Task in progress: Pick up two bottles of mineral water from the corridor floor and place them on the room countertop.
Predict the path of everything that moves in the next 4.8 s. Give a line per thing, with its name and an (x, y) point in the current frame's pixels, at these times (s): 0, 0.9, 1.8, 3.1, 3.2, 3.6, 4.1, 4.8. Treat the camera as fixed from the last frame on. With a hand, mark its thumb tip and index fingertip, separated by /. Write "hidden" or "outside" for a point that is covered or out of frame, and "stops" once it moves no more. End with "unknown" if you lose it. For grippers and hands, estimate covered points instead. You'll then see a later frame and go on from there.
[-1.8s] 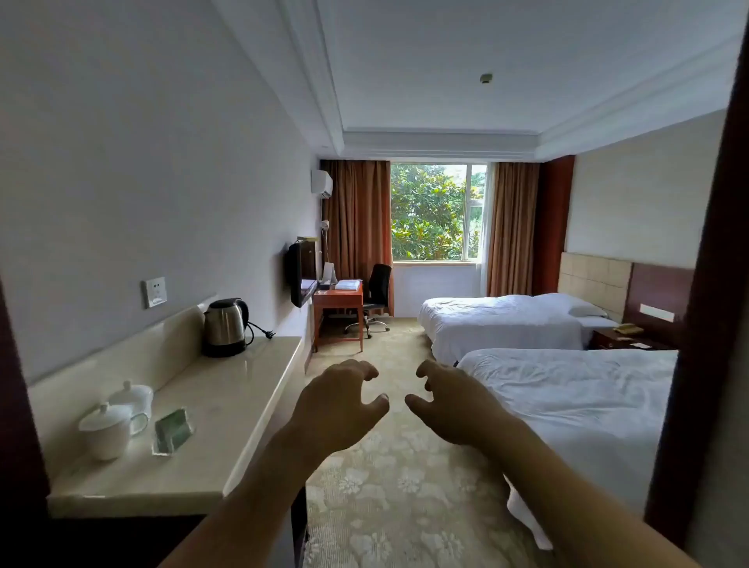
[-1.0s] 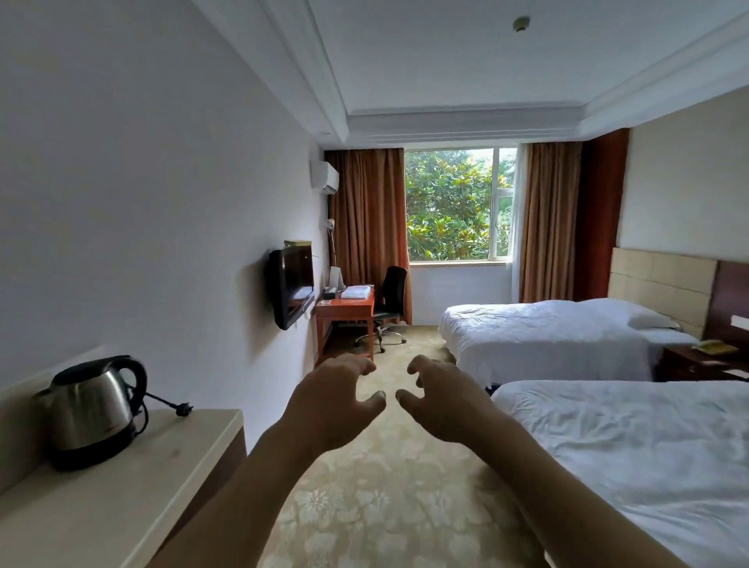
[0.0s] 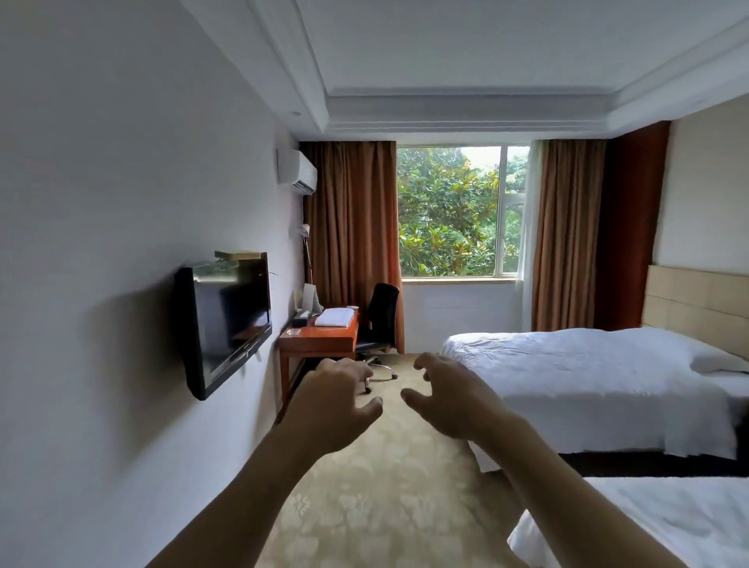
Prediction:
left hand: (386, 399)/(377, 370) (393, 279)/(390, 270) (391, 262)/(387, 257) (291, 273)/(294, 274) (298, 277)/(306, 276) (359, 289)/(369, 284) (405, 298)/(411, 298) (355, 355)/(359, 354)
right hand: (401, 392)/(413, 363) (404, 280)/(409, 275) (404, 261)/(406, 256) (283, 273)/(278, 272) (289, 274)/(283, 274) (337, 283)/(332, 281) (381, 294)/(377, 293) (330, 359)/(321, 363)

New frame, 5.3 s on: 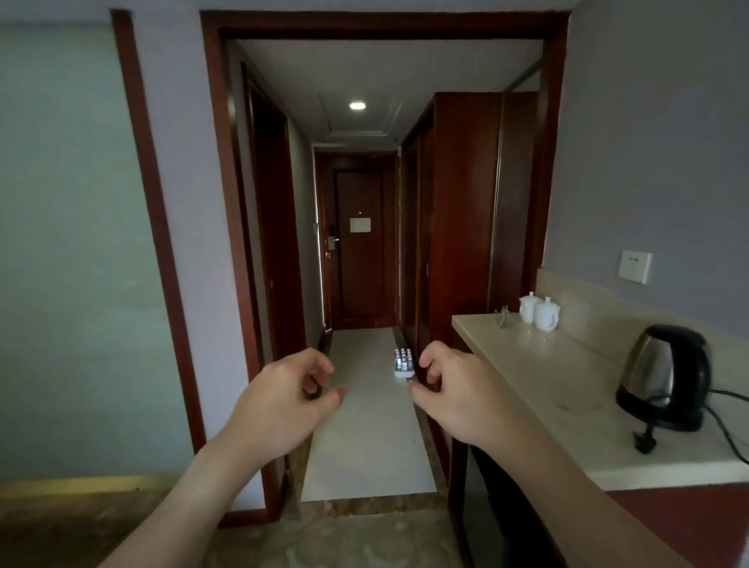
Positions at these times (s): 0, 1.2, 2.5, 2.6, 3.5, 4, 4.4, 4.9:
left hand: (345, 389)/(339, 372) (377, 262)/(374, 256) (372, 248)/(371, 246) (373, 248)/(372, 246) (388, 267)/(388, 264) (397, 326)/(397, 326) (397, 359)/(398, 358) (398, 355)/(397, 356)
right hand: (406, 379)/(415, 360) (404, 266)/(407, 258) (383, 246)/(386, 244) (383, 246)/(386, 244) (395, 269)/(397, 269) (400, 328)/(404, 329) (397, 360)/(402, 360) (397, 361)/(401, 359)

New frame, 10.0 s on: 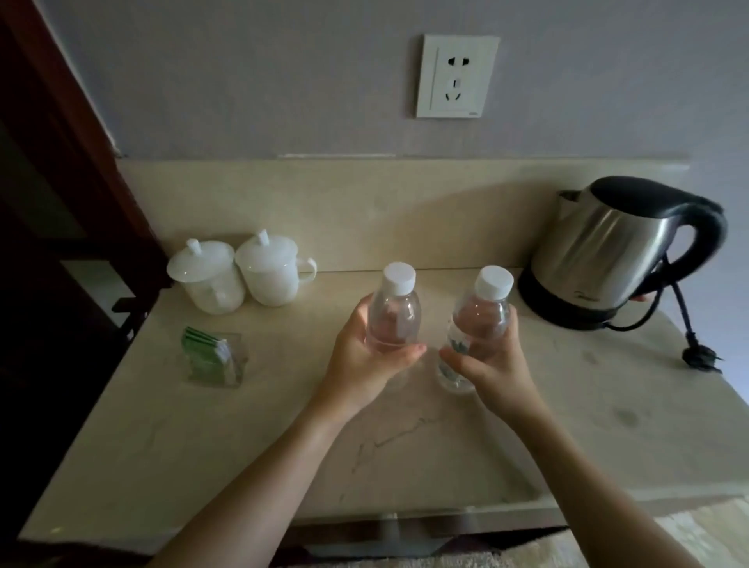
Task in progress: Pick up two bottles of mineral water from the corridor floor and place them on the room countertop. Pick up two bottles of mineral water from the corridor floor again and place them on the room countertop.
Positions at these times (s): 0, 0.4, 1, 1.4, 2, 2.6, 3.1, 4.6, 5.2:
clear water bottle with white cap: (393, 322) (385, 311) (387, 265) (402, 240) (403, 236) (405, 232) hidden hidden hidden
clear water bottle with white cap: (475, 330) (484, 321) (469, 267) (446, 240) (441, 235) (438, 233) hidden hidden hidden
left hand: (421, 354)/(393, 305) (410, 355)/(382, 324) (402, 307)/(382, 282) (409, 281)/(397, 257) (411, 272)/(392, 252) (406, 285)/(372, 258) outside unknown
right hand: (446, 355)/(472, 304) (447, 362)/(491, 326) (448, 310)/(465, 283) (432, 278)/(445, 274) (428, 274)/(437, 259) (429, 283)/(461, 253) outside unknown

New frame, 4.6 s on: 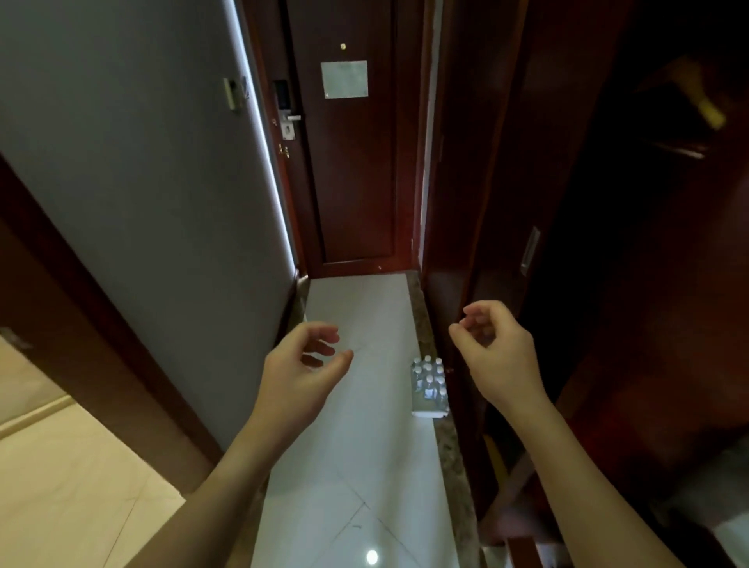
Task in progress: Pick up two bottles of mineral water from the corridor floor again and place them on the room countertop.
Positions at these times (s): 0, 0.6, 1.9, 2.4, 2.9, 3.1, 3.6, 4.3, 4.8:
clear water bottle with white cap: hidden hidden (418, 371) (416, 375) (428, 269) (431, 215) (430, 127) (453, 202) outside
clear water bottle with white cap: hidden hidden (428, 380) (426, 382) (442, 278) (447, 216) (449, 136) (431, 235) outside
left hand: (348, 353)/(341, 335) (385, 243)/(383, 233) (419, 377)/(420, 367) (419, 380)/(419, 371) (430, 275)/(429, 268) (434, 223)/(435, 210) (437, 127)/(439, 119) (444, 206)/(476, 198) outside
right hand: (452, 327)/(460, 315) (430, 248)/(434, 244) (419, 381)/(431, 377) (419, 379)/(430, 379) (431, 283)/(441, 276) (438, 221)/(447, 211) (443, 134)/(454, 124) (435, 215)/(450, 211) unknown

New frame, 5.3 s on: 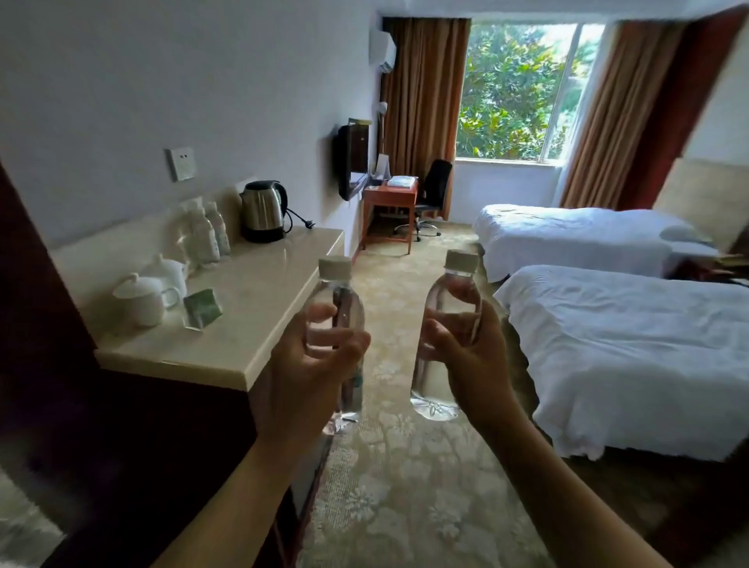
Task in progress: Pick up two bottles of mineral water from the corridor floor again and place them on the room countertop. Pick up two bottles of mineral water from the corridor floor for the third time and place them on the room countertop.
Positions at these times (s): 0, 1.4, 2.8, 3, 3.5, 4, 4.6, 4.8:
clear water bottle with white cap: (335, 348) (286, 218) (215, 244) (206, 248) (188, 247) (182, 249) (198, 239) (198, 239)
clear water bottle with white cap: (446, 337) (315, 200) (249, 217) (246, 219) (232, 217) (231, 217) (242, 207) hidden
left hand: (366, 336)/(342, 312) (295, 216)/(276, 213) (236, 257)/(221, 252) (230, 259)/(211, 256) (212, 262)/(200, 257) (207, 264)/(192, 260) (251, 242)/(240, 237) (293, 252)/(290, 244)
right hand: (426, 321)/(450, 288) (306, 208)/(309, 193) (247, 242)/(249, 232) (247, 244)/(249, 237) (234, 243)/(234, 235) (231, 245)/(234, 237) (245, 244)/(236, 239) (275, 255)/(263, 251)

